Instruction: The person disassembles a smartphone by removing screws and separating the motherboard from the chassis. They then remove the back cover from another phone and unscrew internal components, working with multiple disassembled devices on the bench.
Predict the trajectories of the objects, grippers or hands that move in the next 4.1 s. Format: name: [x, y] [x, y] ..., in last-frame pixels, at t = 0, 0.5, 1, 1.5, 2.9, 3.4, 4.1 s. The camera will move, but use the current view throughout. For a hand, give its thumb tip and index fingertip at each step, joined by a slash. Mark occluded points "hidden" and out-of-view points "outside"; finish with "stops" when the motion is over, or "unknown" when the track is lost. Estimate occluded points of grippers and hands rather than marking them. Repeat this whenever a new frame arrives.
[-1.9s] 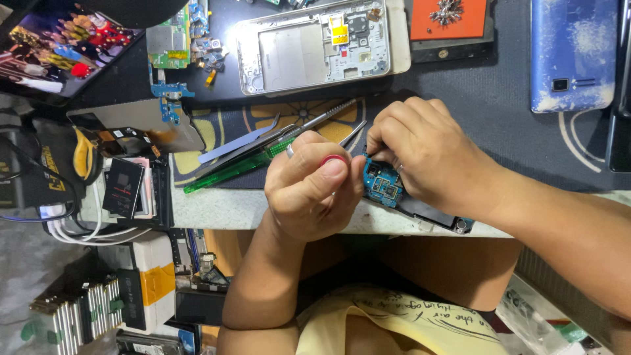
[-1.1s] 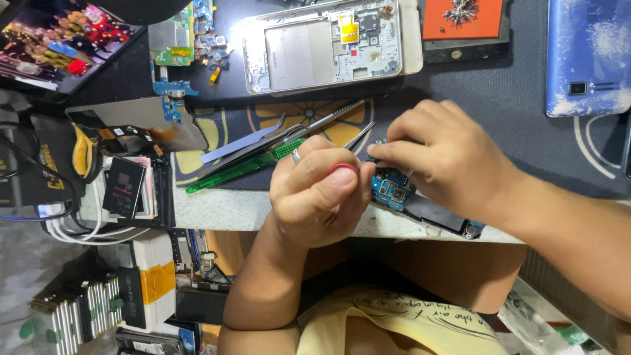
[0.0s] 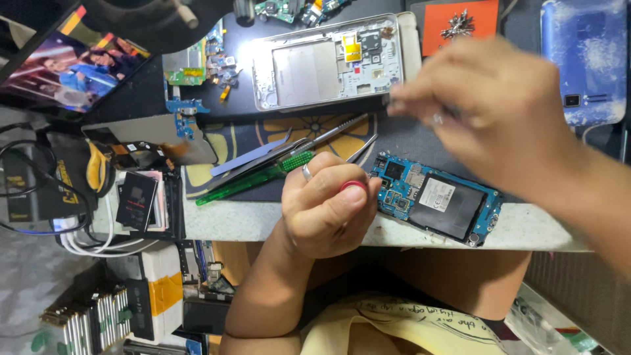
red-capped precision screwdriver: [355, 186] [340, 174] [342, 166] [282, 173] [343, 149] stops
flat metal pry tool: [361, 151] [361, 151] [361, 151] [361, 151] [353, 165] [295, 178] [276, 153]
blue L-shaped motherboard: [401, 187] [401, 187] [390, 180] [389, 185] [398, 183] [400, 173] [388, 181]
black phone chassis with white label: [436, 198] [436, 198] [406, 187] [409, 193] [420, 192] [433, 187] [419, 194]
small black camera module: [388, 103] [361, 63] stops
left hand: [380, 178]/[362, 185] [374, 170]/[349, 172] [375, 169]/[349, 170] [297, 178]/[252, 167] [331, 184]/[338, 159] [318, 175]/[301, 165] [327, 155]/[278, 130]
right hand: [420, 105]/[406, 91] [400, 211]/[392, 148] [395, 211]/[380, 153] [403, 212]/[392, 158] [411, 210]/[400, 147] [405, 206]/[405, 129] [387, 213]/[385, 136]

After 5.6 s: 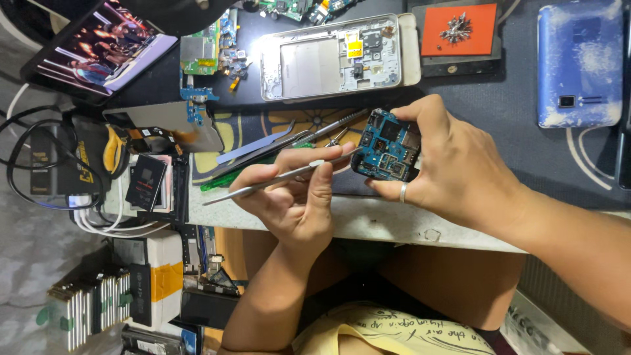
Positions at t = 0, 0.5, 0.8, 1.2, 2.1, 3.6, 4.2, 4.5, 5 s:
flat metal pry tool: [279, 178] [276, 170] [276, 165] [279, 167] [287, 166] [329, 176] [336, 150] [348, 162] [336, 161]
blue L-shaped motherboard: [387, 147] [388, 146] [389, 145] [388, 149] [384, 159] [390, 164] [392, 159] [393, 168] [386, 170]
black phone chassis with white label: [412, 158] [413, 157] [414, 157] [412, 161] [415, 174] [421, 181] [435, 172] [439, 176] [420, 173]
left hand: [326, 164]/[278, 162] [318, 161]/[271, 155] [317, 158]/[271, 152] [323, 160]/[281, 155] [329, 166]/[289, 165] [370, 182]/[353, 167] [375, 176]/[359, 134] [383, 180]/[371, 136] [377, 177]/[362, 164]
right hand: [377, 188]/[410, 111] [376, 189]/[411, 112] [377, 188]/[411, 112] [380, 187]/[410, 115] [373, 205]/[390, 118] [384, 205]/[388, 119] [451, 127]/[445, 134] [434, 152]/[426, 150] [440, 165]/[418, 138]

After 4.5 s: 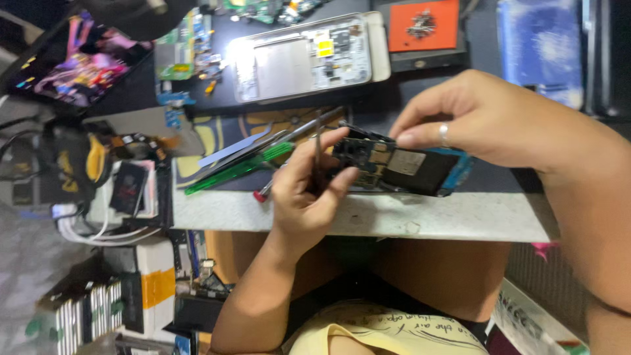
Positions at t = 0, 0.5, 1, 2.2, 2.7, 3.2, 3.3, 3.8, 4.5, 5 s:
flat metal pry tool: [318, 158] [308, 158] [304, 165] [335, 147] [352, 136] [357, 153] [356, 153] [365, 176] [407, 242] [408, 234]
blue L-shaped motherboard: [363, 161] [356, 164] [355, 156] [405, 176] [419, 183] [431, 195] [433, 195] [446, 193] [440, 194] [431, 203]
black phone chassis with white label: [406, 166] [390, 164] [387, 152] [421, 123] [423, 132] [424, 142] [425, 142] [430, 144] [406, 171] [388, 157]
left hand: [354, 174]/[338, 132] [349, 171]/[333, 160] [344, 171]/[321, 159] [365, 165]/[373, 169] [383, 153]/[383, 165] [388, 166]/[389, 177] [387, 167]/[388, 176] [389, 187]/[387, 179] [396, 187]/[379, 207] [382, 193]/[383, 192]
right hand: [400, 143]/[395, 142] [406, 155]/[382, 130] [398, 154]/[378, 109] [407, 108]/[421, 42] [403, 122]/[401, 70] [397, 111]/[392, 80] [396, 110]/[391, 80] [395, 118]/[390, 88] [391, 136]/[411, 107] [374, 178]/[384, 163]

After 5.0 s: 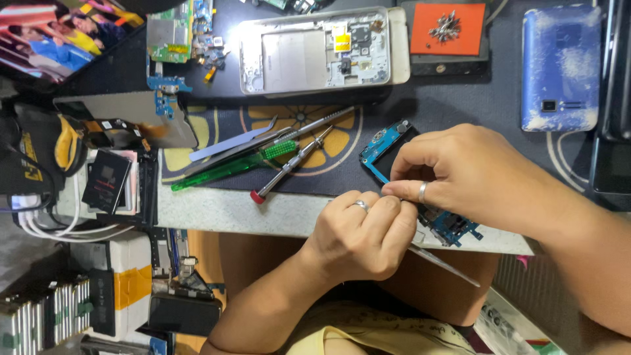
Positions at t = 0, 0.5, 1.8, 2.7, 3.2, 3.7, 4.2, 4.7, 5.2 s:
flat metal pry tool: [424, 254] [384, 267] [317, 112] [340, 155] [331, 158] [333, 179] [333, 186] [272, 231] [393, 259]
blue L-shaped motherboard: [449, 222] [441, 226] [457, 160] [487, 159] [478, 199] [473, 199] [481, 200] [448, 152] [479, 79]
black phone chassis with white label: [399, 168] [397, 163] [387, 171] [415, 196] stops
left hand: [397, 209]/[398, 208] [375, 223]/[383, 202] [368, 129]/[369, 92] [374, 162]/[370, 137] [376, 164]/[363, 127] [373, 167]/[355, 143] [375, 171]/[361, 145] [322, 184]/[318, 180] [400, 194]/[397, 208]
right hand: [387, 192]/[396, 174] [387, 198]/[406, 185] [439, 140]/[416, 103] [484, 71]/[455, 35] [430, 134]/[394, 112] [432, 137]/[404, 120] [435, 136]/[401, 124] [474, 163]/[437, 123] [505, 77]/[511, 7]

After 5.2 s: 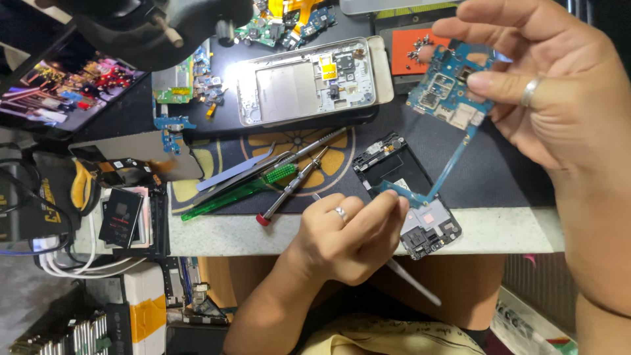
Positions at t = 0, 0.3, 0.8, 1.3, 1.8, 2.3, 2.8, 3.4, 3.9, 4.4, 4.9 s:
flat metal pry tool: [392, 264] [400, 249] [406, 245] [409, 240] [414, 266] [346, 233] [309, 209] [310, 204] [289, 207] [247, 149] [210, 100]
blue L-shaped motherboard: [454, 87] [449, 83] [438, 84] [433, 92] [437, 115] [399, 187] [401, 170] [395, 181] [420, 222] [428, 152] [440, 132]
left hand: [393, 200]/[391, 213] [394, 198]/[396, 205] [395, 202]/[401, 187] [395, 204]/[401, 187] [423, 235]/[420, 213] [372, 180]/[364, 160] [337, 171]/[302, 123] [353, 175]/[352, 152] [363, 220]/[363, 219] [240, 140]/[246, 134] [200, 88]/[198, 86]
right hand: [478, 82]/[473, 21] [470, 68]/[456, 22] [458, 84]/[433, 32] [453, 97]/[422, 57] [430, 116]/[424, 70] [393, 182]/[371, 162] [391, 160]/[374, 145] [390, 177]/[384, 170] [401, 241]/[387, 230] [413, 163]/[401, 136] [418, 152]/[398, 121]

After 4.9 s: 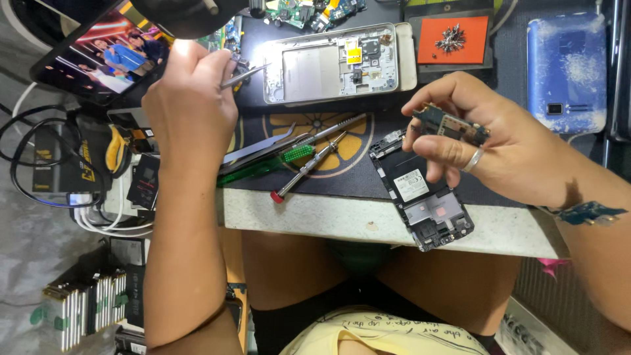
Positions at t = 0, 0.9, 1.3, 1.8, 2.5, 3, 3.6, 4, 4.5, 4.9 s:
flat metal pry tool: [237, 80] [308, 186] [288, 237] [217, 150] [195, 89] [340, 281] [396, 288] [324, 200] [282, 113] [328, 221]
blue L-shaped motherboard: [451, 126] [453, 80] [399, 126] [203, 55] [205, 55] stops
black phone chassis with white label: [420, 190] [420, 190] [420, 190] [420, 190] [420, 190] [418, 188] [419, 185] [393, 101] [347, 76] [347, 69]
left hand: [229, 68]/[227, 66] [364, 180]/[370, 170] [335, 245]/[342, 225] [198, 151]/[203, 134] [194, 103]/[196, 75] [334, 236]/[337, 219] [393, 252]/[412, 235] [336, 175]/[325, 134] [295, 129]/[290, 74] [328, 176]/[327, 169]
right hand: [428, 145]/[412, 114] [452, 104]/[448, 72] [435, 148]/[421, 109] [456, 101]/[474, 126] [445, 124]/[438, 110] [435, 133]/[423, 121] [420, 152]/[439, 122] [471, 72]/[482, 69] [432, 97]/[439, 83] [398, 119]/[408, 64]

